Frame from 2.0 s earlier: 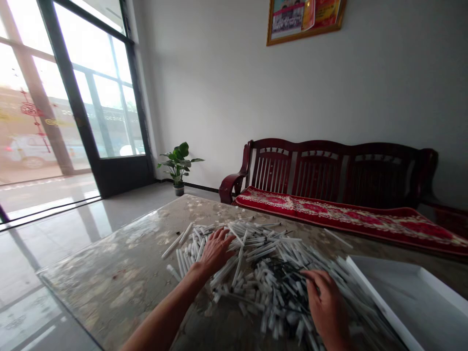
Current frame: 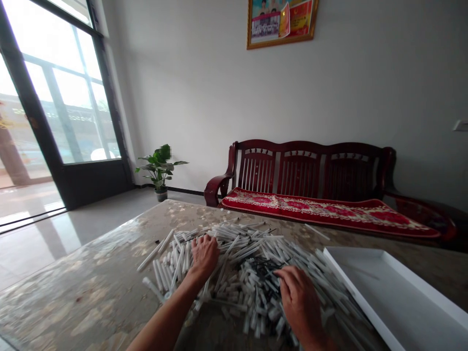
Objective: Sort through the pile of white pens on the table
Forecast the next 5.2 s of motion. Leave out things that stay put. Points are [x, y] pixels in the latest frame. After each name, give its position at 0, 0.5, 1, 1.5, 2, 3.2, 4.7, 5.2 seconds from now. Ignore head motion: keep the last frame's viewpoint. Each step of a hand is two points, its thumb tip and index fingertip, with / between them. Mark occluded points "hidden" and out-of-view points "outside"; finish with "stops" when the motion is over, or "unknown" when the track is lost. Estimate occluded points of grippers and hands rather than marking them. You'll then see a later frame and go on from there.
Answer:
left hand: [216, 249]/[216, 246] [233, 247]/[234, 250] outside/[299, 334] [301, 343]/[298, 313] [298, 308]/[295, 292] [259, 271]/[252, 271] [259, 274]/[253, 277] [257, 273]/[252, 280]
right hand: [282, 277]/[275, 275] [287, 266]/[280, 261] [291, 265]/[287, 255] [296, 276]/[293, 264] [302, 269]/[297, 260] [267, 266]/[265, 270] [268, 268]/[266, 273] [270, 268]/[267, 268]

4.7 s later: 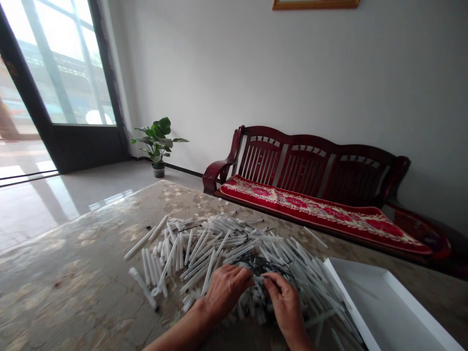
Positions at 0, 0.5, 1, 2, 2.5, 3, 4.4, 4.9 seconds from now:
white pen: [256, 279] [257, 278] [260, 279] [264, 274] [270, 262] [255, 269] hidden hidden
left hand: [254, 280]/[247, 282] [251, 278]/[245, 283] [249, 278]/[249, 283] [248, 278]/[248, 275] [245, 271]/[251, 264] [247, 263]/[251, 266] [224, 246]/[229, 242] [231, 245]/[232, 244]
right hand: [265, 277]/[260, 278] [267, 277]/[262, 273] [271, 277]/[267, 276] [279, 269]/[276, 286] [288, 269]/[285, 267] [265, 273]/[262, 274] [267, 278]/[261, 268] [267, 278]/[260, 268]

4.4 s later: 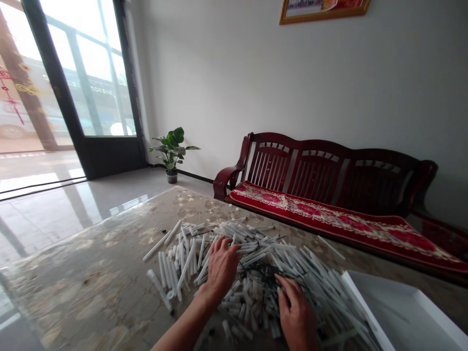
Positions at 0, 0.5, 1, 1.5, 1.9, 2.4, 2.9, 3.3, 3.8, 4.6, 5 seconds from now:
left hand: [236, 252]/[240, 248] [242, 252]/[243, 251] [258, 270]/[259, 267] [260, 267]/[265, 265] [261, 270]/[264, 269] [261, 267]/[264, 265] [261, 266]/[264, 264] [260, 267]/[264, 265] stops
right hand: [280, 288]/[274, 277] [281, 288]/[273, 278] [286, 272]/[279, 266] [279, 261]/[278, 276] [277, 266]/[274, 267] [278, 264]/[274, 266] [278, 261]/[276, 267] [279, 260]/[276, 266] [277, 261]/[275, 271] [279, 268]/[274, 265] [279, 264]/[275, 265]

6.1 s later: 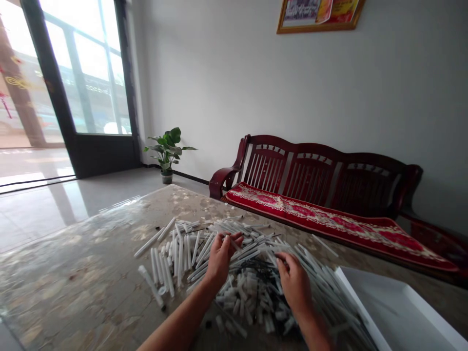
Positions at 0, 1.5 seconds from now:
left hand: [231, 235]/[230, 237] [247, 257]/[248, 257]
right hand: [279, 260]/[275, 256] [279, 256]/[275, 267]

